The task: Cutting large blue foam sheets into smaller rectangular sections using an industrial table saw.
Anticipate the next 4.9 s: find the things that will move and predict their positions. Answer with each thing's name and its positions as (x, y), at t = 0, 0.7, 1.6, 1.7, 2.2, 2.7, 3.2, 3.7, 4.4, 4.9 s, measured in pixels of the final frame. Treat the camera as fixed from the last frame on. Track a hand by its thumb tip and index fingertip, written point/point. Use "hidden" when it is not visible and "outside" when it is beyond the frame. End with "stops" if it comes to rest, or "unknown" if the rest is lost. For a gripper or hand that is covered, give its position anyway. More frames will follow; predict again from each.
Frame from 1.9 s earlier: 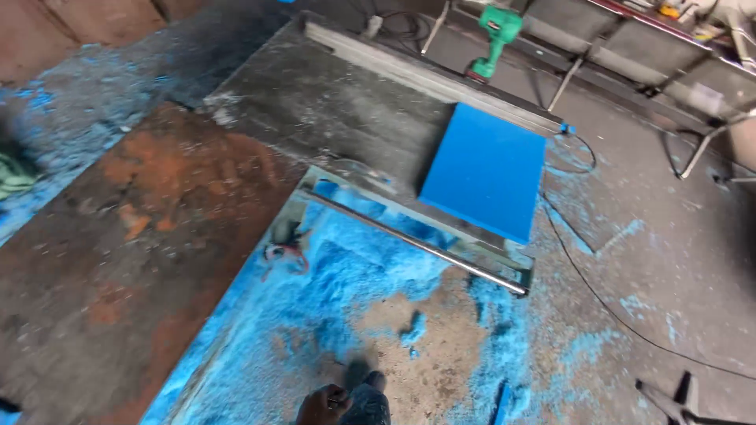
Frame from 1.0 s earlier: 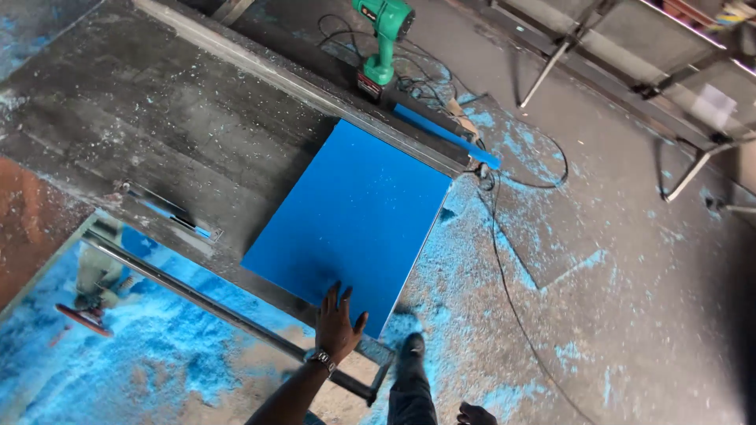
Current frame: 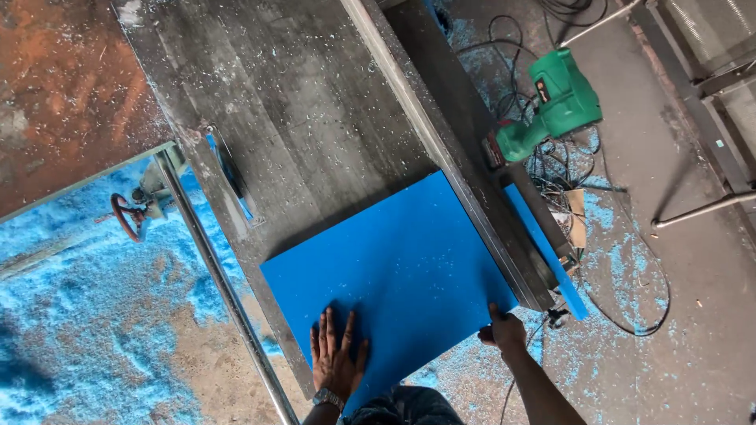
blue foam sheet: (387, 283) (366, 287) (378, 288) (384, 284) (387, 248) (383, 239) (367, 249) (367, 245) (368, 235) (362, 230)
left hand: (366, 342)/(350, 311) (316, 347)/(277, 337) (303, 336)/(279, 342) (306, 332)/(280, 340) (306, 295)/(282, 302) (304, 287)/(274, 296) (399, 324)/(364, 275) (396, 317)/(365, 274) (394, 317)/(363, 268) (392, 308)/(362, 259)
right hand: (493, 306)/(492, 329) (411, 189)/(425, 173) (478, 303)/(476, 320) (480, 302)/(477, 315) (476, 275)/(477, 285) (468, 271)/(485, 288) (430, 304)/(414, 258) (437, 296)/(433, 248) (435, 289)/(431, 245) (434, 283)/(428, 235)

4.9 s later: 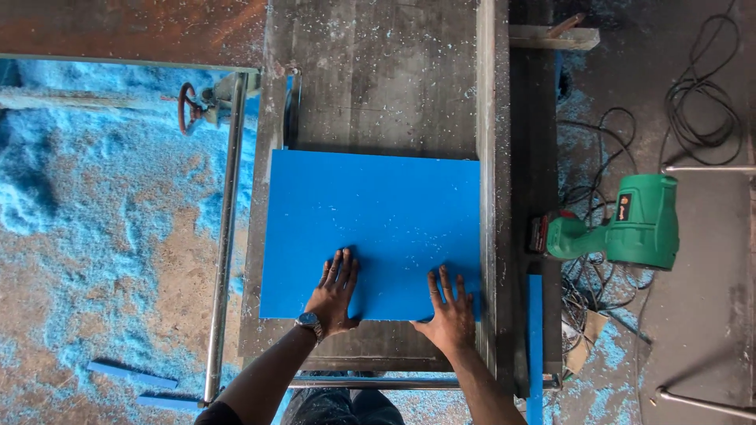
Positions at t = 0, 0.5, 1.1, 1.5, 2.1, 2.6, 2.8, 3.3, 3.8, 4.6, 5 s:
blue foam sheet: (373, 235) (373, 227) (375, 215) (375, 207) (379, 184) (379, 170) (379, 166) (380, 154) (379, 138) (380, 117) (381, 106)
left hand: (358, 321)/(356, 261) (359, 310)/(355, 252) (358, 296)/(357, 239) (358, 290)/(358, 231) (361, 269)/(357, 207) (362, 258)/(357, 195) (362, 255)/(357, 190) (362, 243)/(358, 178) (360, 226)/(359, 164) (366, 202)/(360, 140) (366, 192)/(360, 129)
right hand: (411, 321)/(430, 275) (410, 310)/(430, 265) (416, 297)/(430, 251) (417, 289)/(431, 243) (416, 269)/(431, 222) (415, 256)/(433, 210) (414, 251)/(432, 205) (415, 241)/(433, 193) (416, 224)/(430, 177) (416, 200)/(431, 152) (416, 190)/(431, 142)

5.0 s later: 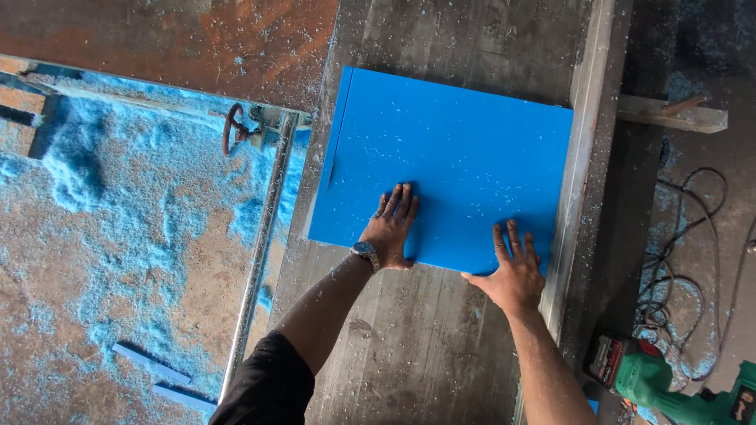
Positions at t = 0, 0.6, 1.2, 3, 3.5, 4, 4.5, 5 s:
blue foam sheet: (443, 170) (450, 146) (454, 125) outside stops
left hand: (410, 265)/(416, 197) (414, 247)/(419, 175) (420, 225)/(424, 154) unknown
right hand: (467, 274)/(496, 225) (469, 252)/(498, 203) (474, 233)/(502, 182) (325, 361)/(353, 344) (248, 353)/(286, 342) unknown

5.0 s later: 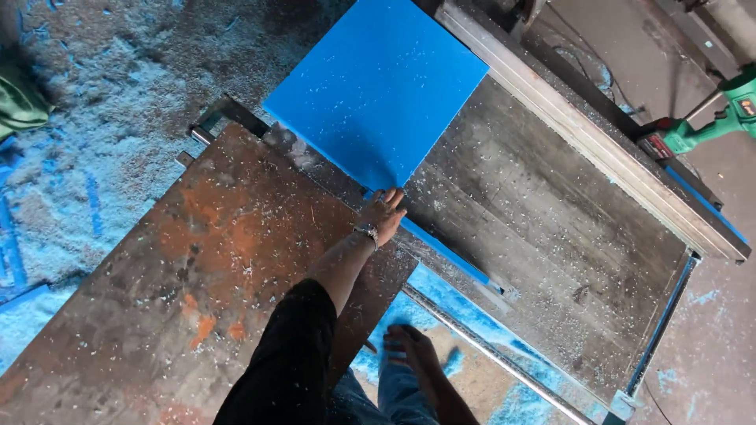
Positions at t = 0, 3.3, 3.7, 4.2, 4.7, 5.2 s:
blue foam sheet: (378, 89) outside outside outside outside outside
left hand: (395, 215)/(396, 211) outside outside outside outside outside

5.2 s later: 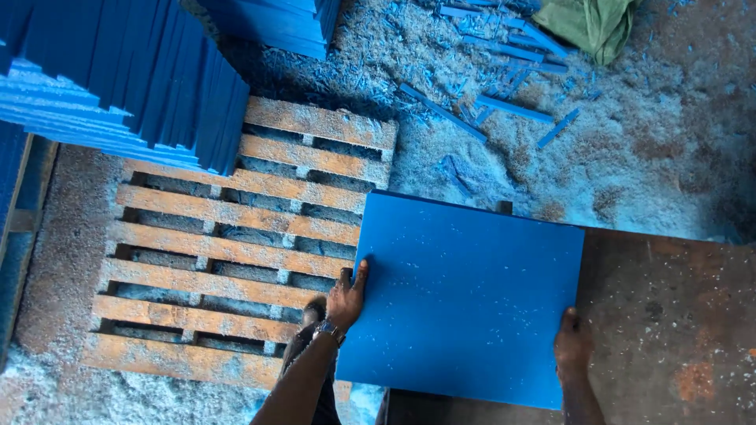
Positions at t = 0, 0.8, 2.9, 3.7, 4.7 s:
blue foam sheet: (463, 300) (431, 297) (118, 134) outside outside
left hand: (363, 279)/(360, 264) (326, 247)/(329, 238) outside outside outside
right hand: (571, 316)/(565, 328) (532, 314)/(535, 324) unknown

